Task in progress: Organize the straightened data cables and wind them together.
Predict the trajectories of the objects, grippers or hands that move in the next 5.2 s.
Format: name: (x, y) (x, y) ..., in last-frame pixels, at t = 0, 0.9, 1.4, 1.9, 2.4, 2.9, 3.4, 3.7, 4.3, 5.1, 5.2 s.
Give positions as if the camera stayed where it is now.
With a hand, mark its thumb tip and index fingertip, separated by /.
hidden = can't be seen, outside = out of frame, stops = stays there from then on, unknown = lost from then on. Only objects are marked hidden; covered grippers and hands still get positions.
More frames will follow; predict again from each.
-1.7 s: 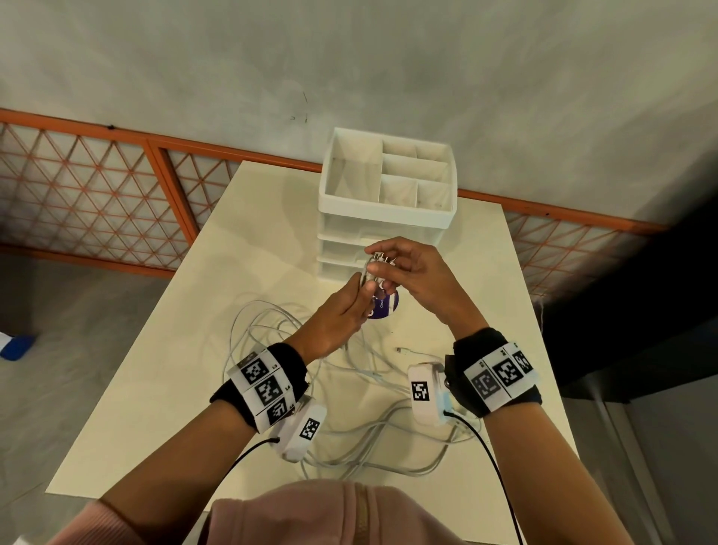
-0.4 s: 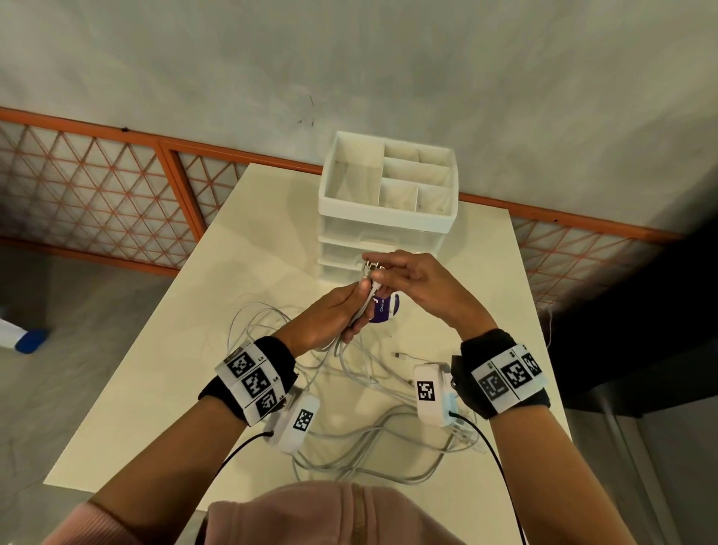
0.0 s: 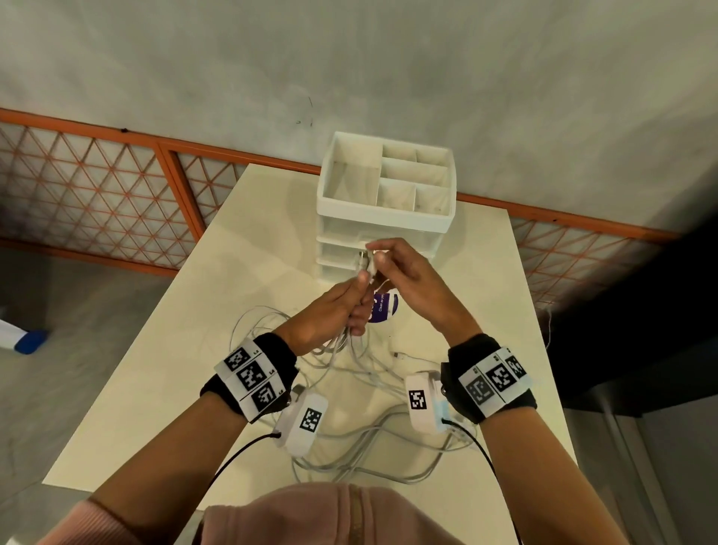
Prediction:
bunch of white data cables: (347, 335) (382, 321) (401, 282) (378, 269) (379, 277) (343, 279) (349, 277) (363, 275) (369, 270) (362, 299) (375, 300)
left hand: (368, 267)/(364, 304) (365, 307)/(344, 307) (325, 232)/(321, 248) (352, 289)/(334, 236) (336, 254)/(325, 277) (285, 222)/(281, 248) (289, 217)/(282, 245) (314, 237)/(302, 264) (303, 232)/(296, 260) (352, 278)/(356, 287) (351, 272)/(355, 275)
right hand: (373, 255)/(365, 250) (373, 289)/(393, 291) (386, 288)/(393, 299) (375, 268)/(395, 289) (396, 273)/(386, 268) (464, 318)/(431, 315) (469, 310)/(458, 291) (472, 301)/(458, 295) (384, 290)/(393, 306) (358, 258)/(353, 300) (365, 259)/(354, 290)

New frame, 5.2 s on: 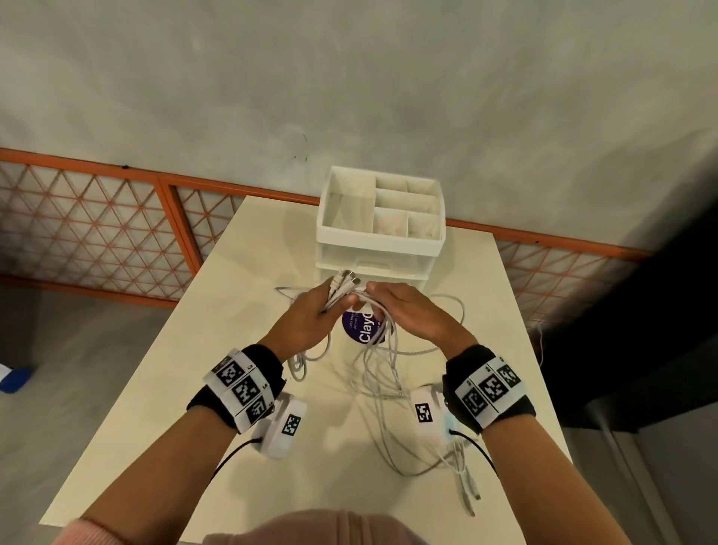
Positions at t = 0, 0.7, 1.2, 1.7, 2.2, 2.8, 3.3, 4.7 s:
bunch of white data cables: (376, 320) (359, 273) (355, 273) (338, 290) (357, 350) (335, 293) (347, 311) (323, 313)
left hand: (352, 295)/(356, 298) (311, 226)/(310, 238) (314, 250)/(311, 249) (298, 283)/(287, 272) (358, 342)/(350, 317) (298, 268)/(300, 265) (347, 277)/(348, 264) (288, 216)/(286, 255)
right hand: (365, 282)/(356, 311) (411, 294)/(400, 305) (437, 284)/(426, 299) (488, 226)/(468, 246) (452, 217)/(437, 241) (443, 328)/(435, 341) (421, 257)/(406, 250) (322, 311)/(337, 346)

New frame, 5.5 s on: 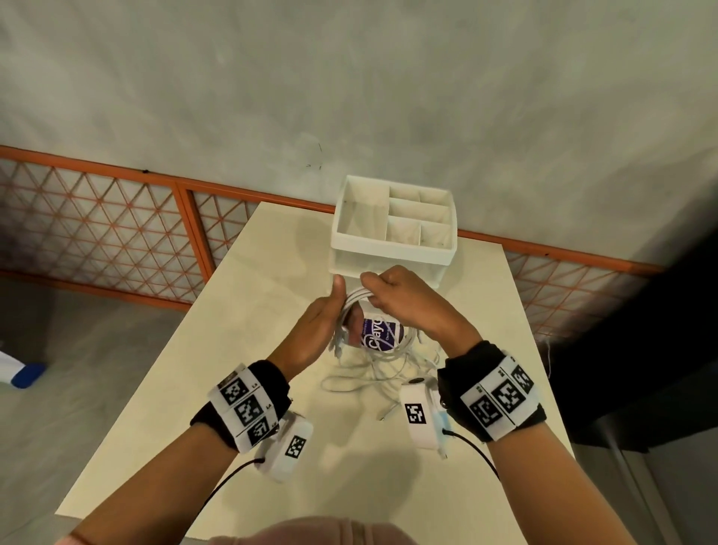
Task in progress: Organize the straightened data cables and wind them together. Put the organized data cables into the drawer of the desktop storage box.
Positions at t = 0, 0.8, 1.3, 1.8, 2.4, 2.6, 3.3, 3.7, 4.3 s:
bunch of white data cables: (355, 303) (349, 301) (337, 301) (316, 300) (355, 308) (357, 307) (366, 296) (374, 294) (378, 292)
left hand: (340, 273)/(360, 329) (345, 270)/(349, 295) (336, 262)/(339, 288) (258, 234)/(271, 245) (354, 247)/(344, 270) (360, 245)/(351, 270) (375, 247)/(372, 285) (384, 260)/(393, 289) (378, 258)/(382, 316)
right hand: (361, 275)/(388, 300) (368, 268)/(379, 312) (344, 280)/(344, 325) (350, 326)/(365, 361) (376, 281)/(365, 276) (371, 281)/(366, 279) (367, 304)/(369, 294) (368, 299)/(383, 260) (384, 254)/(391, 280)

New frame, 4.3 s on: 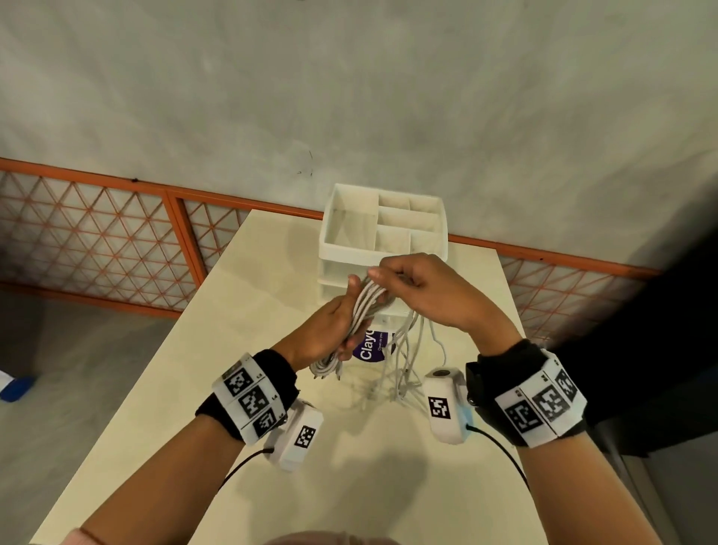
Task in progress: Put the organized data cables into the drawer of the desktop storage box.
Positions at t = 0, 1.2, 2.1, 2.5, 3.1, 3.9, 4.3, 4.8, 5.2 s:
bunch of white data cables: (362, 309) (355, 301) (311, 279) (313, 306) (315, 308) (350, 305) (347, 320) (344, 327) (361, 331)
left hand: (361, 273)/(367, 333) (376, 304)/(361, 334) (311, 255)/(329, 278) (312, 260)/(319, 278) (303, 255)/(306, 275) (377, 285)/(387, 301) (379, 302)/(372, 337) (359, 288)/(351, 337) (350, 275)/(378, 348)
right hand: (367, 270)/(375, 296) (375, 284)/(360, 306) (335, 304)/(335, 290) (325, 327)/(310, 295) (353, 359)/(332, 325) (359, 331)/(386, 285) (354, 339)/(393, 284) (371, 297)/(401, 322) (355, 273)/(384, 300)

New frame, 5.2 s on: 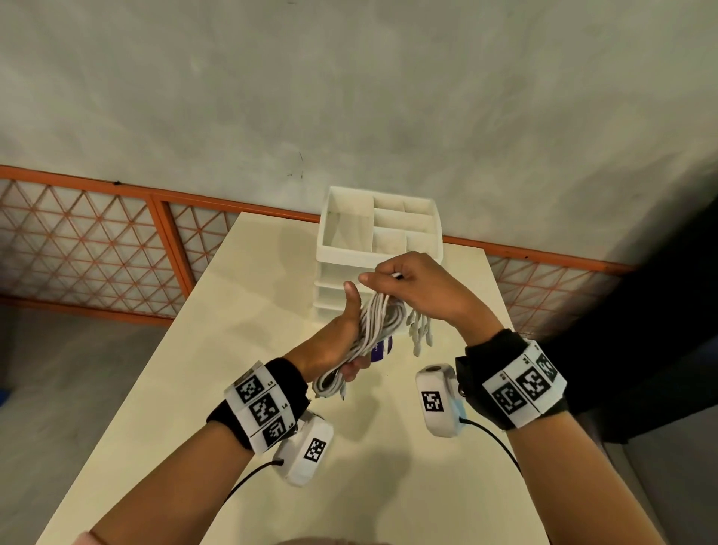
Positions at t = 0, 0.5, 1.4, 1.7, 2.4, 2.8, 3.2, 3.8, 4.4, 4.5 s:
bunch of white data cables: (368, 331) (361, 339) (350, 321) (352, 319) (355, 317) (372, 311) (373, 334) (365, 340) (370, 347) (369, 349)
left hand: (355, 277)/(385, 348) (385, 328)/(374, 351) (372, 294)/(373, 321) (376, 296)/(392, 294) (372, 290)/(389, 306) (402, 300)/(400, 308) (381, 292)/(385, 272) (375, 287)/(362, 300) (359, 274)/(354, 306) (361, 281)/(354, 306)
right hand: (360, 275)/(390, 301) (368, 257)/(395, 282) (369, 305)/(358, 299) (376, 306)/(365, 295) (375, 289)/(361, 284) (352, 342)/(345, 315) (359, 372)/(358, 374) (358, 374)/(371, 368) (362, 371)/(372, 369) (368, 369)/(371, 355)

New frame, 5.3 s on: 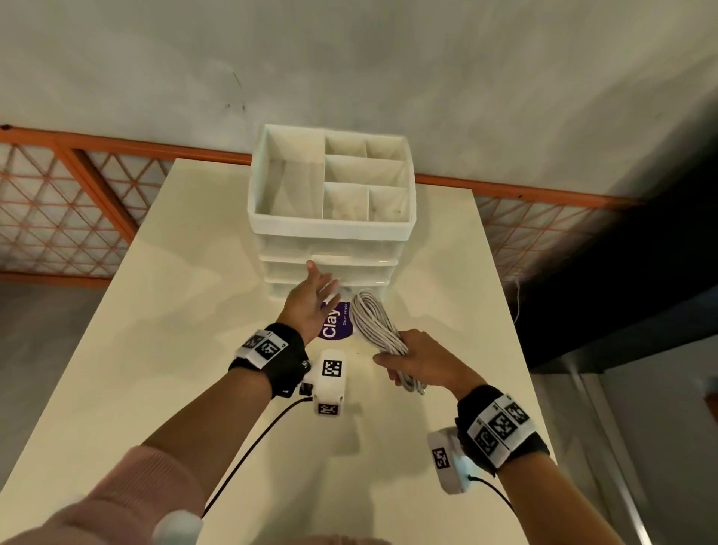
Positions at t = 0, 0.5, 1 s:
bunch of white data cables: (381, 335) (344, 278) (334, 285)
translucent bottom drawer of the storage box: (342, 292) (314, 306) (319, 311)
left hand: (311, 261)/(328, 275) (311, 305)/(334, 316) (309, 308)/(329, 322)
right hand: (374, 358)/(386, 363) (351, 307)/(361, 309) (333, 310)/(338, 302)

